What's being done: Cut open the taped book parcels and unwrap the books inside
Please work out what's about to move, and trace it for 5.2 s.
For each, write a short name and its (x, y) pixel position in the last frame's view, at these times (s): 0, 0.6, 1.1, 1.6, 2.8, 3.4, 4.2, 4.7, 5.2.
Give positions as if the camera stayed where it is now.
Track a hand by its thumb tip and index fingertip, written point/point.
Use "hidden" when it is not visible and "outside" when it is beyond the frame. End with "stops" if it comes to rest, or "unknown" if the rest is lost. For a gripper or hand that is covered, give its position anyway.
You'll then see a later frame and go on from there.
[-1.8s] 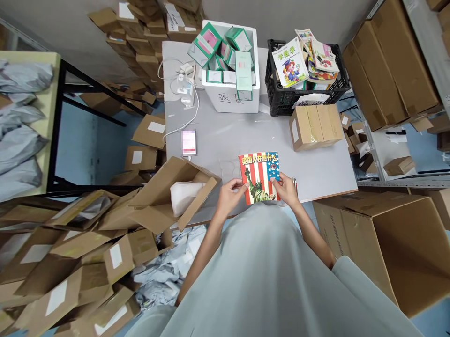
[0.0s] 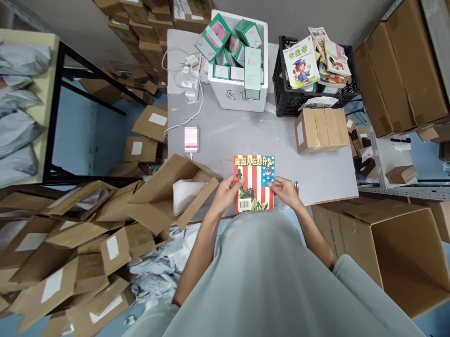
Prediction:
American flag cover book: (254, 183) (253, 176) (267, 182) (266, 181) (261, 187) (258, 182) (264, 191) (255, 179) (262, 179)
left hand: (248, 179)/(247, 179) (252, 179)/(251, 174) (272, 188)/(271, 177) (253, 181)/(251, 180) (243, 176)/(244, 170) (244, 180)/(237, 193) (263, 192)/(266, 190) (248, 181)/(245, 180) (264, 180)/(263, 180)
right hand: (266, 184)/(270, 188) (262, 179)/(269, 166) (271, 173)/(254, 174) (282, 170)/(266, 176) (272, 177)/(270, 168) (271, 182)/(280, 192) (266, 190)/(268, 198) (270, 182)/(270, 173) (268, 182)/(265, 176)

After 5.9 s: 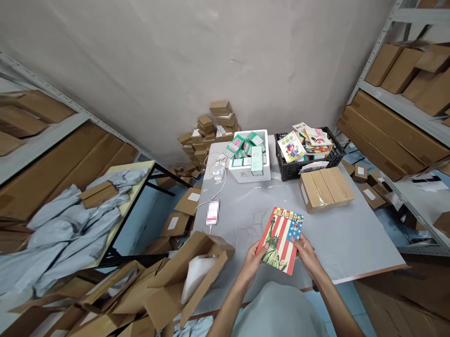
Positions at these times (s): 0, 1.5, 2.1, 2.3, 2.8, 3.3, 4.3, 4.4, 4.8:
American flag cover book: (281, 240) (281, 215) (329, 158) (337, 129) (326, 136) stops
open cardboard box with white wrapping: (190, 278) (190, 278) (190, 278) (190, 278) (190, 278) (190, 278) (182, 284) (151, 301) (159, 288)
left hand: (269, 241)/(273, 242) (279, 222)/(274, 220) (329, 168)/(324, 164) (338, 158)/(335, 153) (302, 222)/(297, 227) (239, 293)/(238, 311) outside unknown
right hand: (291, 236)/(287, 233) (298, 220)/(292, 218) (352, 163)/(347, 157) (349, 138)/(348, 133) (320, 186)/(314, 184) (273, 256)/(270, 258) (124, 328)/(142, 308) outside outside

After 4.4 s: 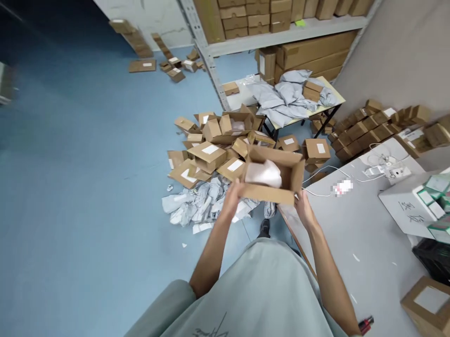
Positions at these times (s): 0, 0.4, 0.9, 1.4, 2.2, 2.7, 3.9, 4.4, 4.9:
long taped cardboard parcel: outside outside outside outside outside outside (350, 256) (358, 263) (353, 264)
right hand: (303, 189)/(291, 181) (270, 190)/(262, 188) (355, 265)/(345, 256) outside outside outside (345, 287)/(358, 266) (356, 294)/(375, 280) (362, 321)/(367, 327)

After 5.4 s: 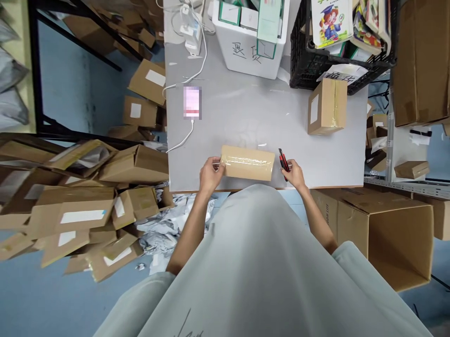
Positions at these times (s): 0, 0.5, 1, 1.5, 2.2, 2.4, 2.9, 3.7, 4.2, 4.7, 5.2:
long taped cardboard parcel: (247, 163) (236, 170) (233, 168) (241, 164) (248, 148) (251, 144) (250, 142) (245, 154) (248, 141) (248, 150) (247, 148)
red and black utility knife: (284, 162) (269, 167) (271, 165) (295, 170) stops
left hand: (223, 164)/(220, 160) (223, 171)/(221, 165) (224, 169)/(222, 162) (223, 166)/(223, 162) (226, 154)/(228, 155) (230, 148)/(229, 149) (229, 145)/(230, 147) (227, 158)/(226, 157) (229, 141)/(227, 145) unknown
right hand: (282, 169)/(285, 165) (269, 175)/(273, 167) (271, 172)/(277, 165) (293, 176)/(298, 173) (272, 149)/(271, 153) (272, 145)/(271, 151) (274, 145)/(269, 150) (270, 160)/(271, 158) (270, 140)/(269, 145) (272, 154)/(268, 154) (271, 156)/(273, 161)

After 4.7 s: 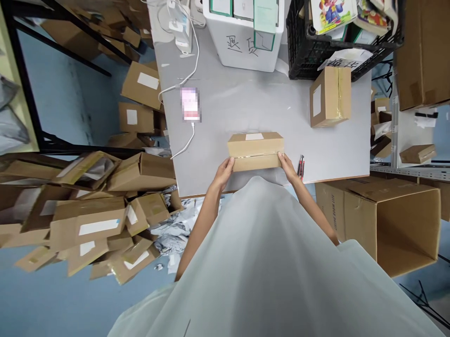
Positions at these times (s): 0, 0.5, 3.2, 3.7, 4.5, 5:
long taped cardboard parcel: (256, 151) (256, 149) (261, 154) (259, 168) (258, 155) (261, 158)
right hand: (279, 152)/(273, 151) (278, 154)/(280, 158) (281, 151)/(274, 144) (289, 152)/(274, 154) (278, 164)/(272, 163) (312, 125)/(329, 119)

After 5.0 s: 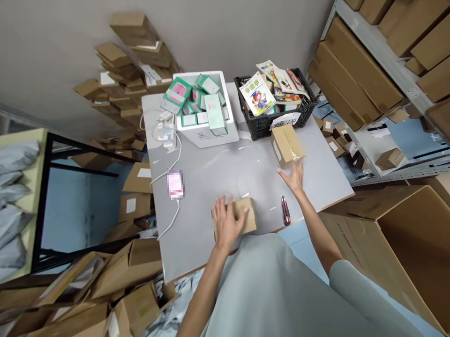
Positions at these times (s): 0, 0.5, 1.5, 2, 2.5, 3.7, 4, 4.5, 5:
long taped cardboard parcel: (236, 217) (232, 219) (235, 219) (209, 231) (223, 229) (227, 234) (227, 234) (228, 234) (234, 233)
cardboard parcel with yellowish tape: (287, 145) (275, 151) (260, 143) stops
red and black utility knife: (285, 211) (285, 211) (284, 207) (258, 213) (246, 228) (195, 256) (192, 257) (193, 257) (213, 248)
left hand: (246, 210)/(233, 195) (252, 207)/(249, 196) (255, 208)/(251, 195) (211, 221)/(211, 211) (193, 235)/(201, 224) (217, 225)/(220, 221) (217, 228)/(219, 221) (218, 229)/(221, 222) (226, 229)/(229, 222)
right hand: (276, 170)/(291, 160) (271, 168)/(285, 155) (283, 212)/(289, 209) (261, 215)/(265, 213) (254, 224)/(259, 218) (215, 246)/(223, 235) (213, 245)/(221, 237) (215, 244)/(222, 237) (235, 235)/(238, 230)

